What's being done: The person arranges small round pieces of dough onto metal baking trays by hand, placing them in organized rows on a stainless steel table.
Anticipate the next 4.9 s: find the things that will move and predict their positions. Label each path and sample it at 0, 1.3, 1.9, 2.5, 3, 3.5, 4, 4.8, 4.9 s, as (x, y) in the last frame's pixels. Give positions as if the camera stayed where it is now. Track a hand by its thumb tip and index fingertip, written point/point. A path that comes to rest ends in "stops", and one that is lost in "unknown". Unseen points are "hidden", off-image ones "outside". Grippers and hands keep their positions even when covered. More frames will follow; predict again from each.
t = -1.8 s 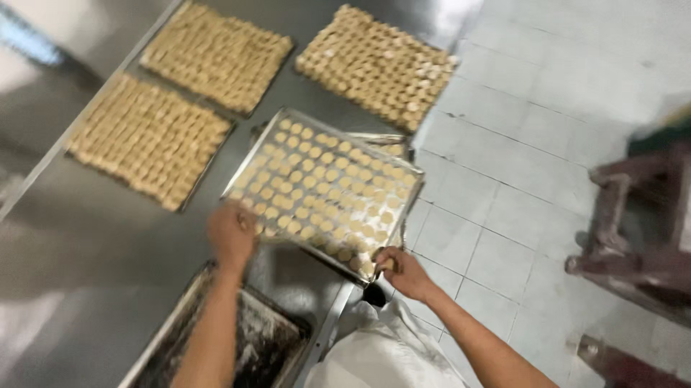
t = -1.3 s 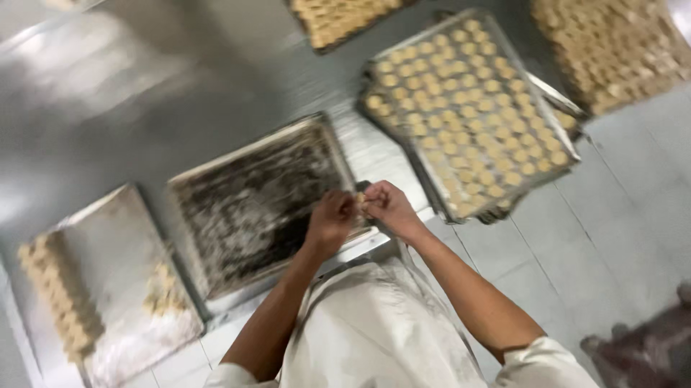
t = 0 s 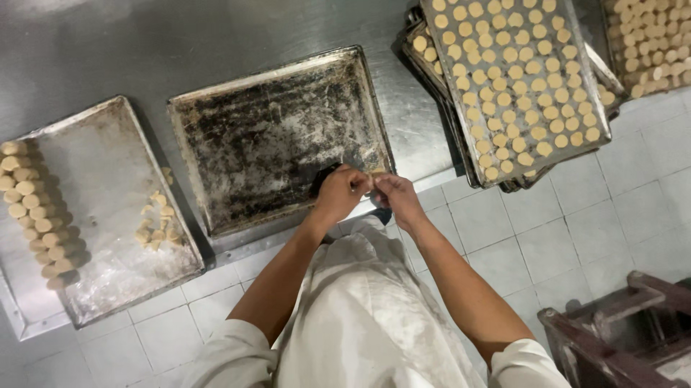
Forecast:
small handful of dough rounds: (374, 180) (381, 194) stops
stack of dough rounds: hidden hidden (66, 295) (293, 188) (353, 192) (353, 194) (352, 190) (329, 201) (326, 203)
left hand: (365, 184)/(360, 185) (75, 300)/(53, 299) (70, 304)/(56, 299) (260, 209)/(257, 199) (337, 197)/(336, 194) (345, 196)/(347, 198) (339, 199)/(333, 201) (311, 209)/(310, 207) (300, 210)/(298, 210)
right hand: (378, 182)/(375, 187) (239, 226)/(236, 223) (222, 249)/(222, 245) (288, 194)/(285, 182) (350, 196)/(350, 185) (361, 192)/(358, 184) (347, 198)/(345, 186) (324, 206)/(322, 198) (319, 208)/(317, 199)

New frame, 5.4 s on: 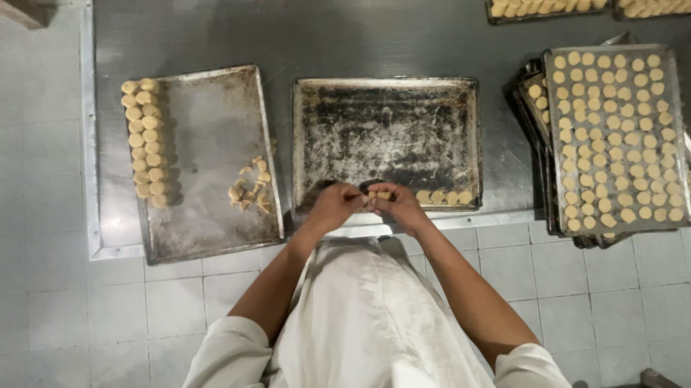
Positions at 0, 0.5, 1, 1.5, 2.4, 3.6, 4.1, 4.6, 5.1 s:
stack of dough rounds: (380, 195) (359, 199) (346, 197) (343, 181) (354, 179) (386, 173) (394, 167) (398, 172) (397, 178)
left hand: (361, 199)/(358, 199) (337, 200)/(336, 199) (317, 198)/(315, 199) (316, 180)/(310, 181) (344, 178)/(345, 178) (364, 175)/(360, 177) (372, 163)/(364, 162) (363, 164)/(357, 169) (396, 172)/(390, 176)
right hand: (372, 200)/(370, 191) (355, 203)/(359, 201) (340, 202)/(343, 201) (343, 185)/(344, 174) (355, 181)/(354, 172) (385, 175)/(385, 174) (389, 167)/(387, 159) (395, 172)/(395, 164) (399, 181)/(402, 180)

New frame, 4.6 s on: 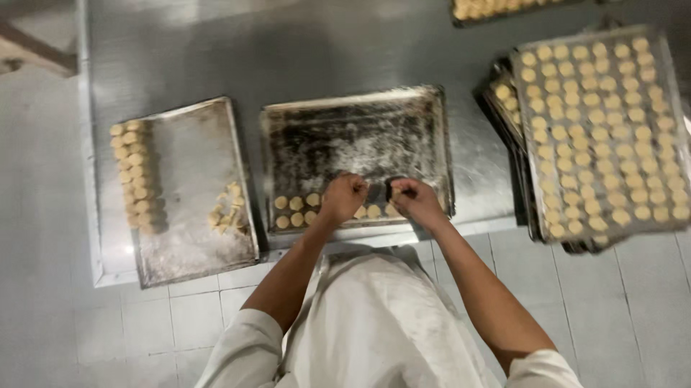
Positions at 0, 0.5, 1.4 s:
stack of dough rounds: (397, 193) (398, 198) (429, 203)
left hand: (363, 186)/(357, 192) (393, 195)/(389, 199) (411, 196)/(407, 197)
right hand: (394, 193)/(394, 184) (400, 201)/(403, 200) (432, 198)/(431, 203)

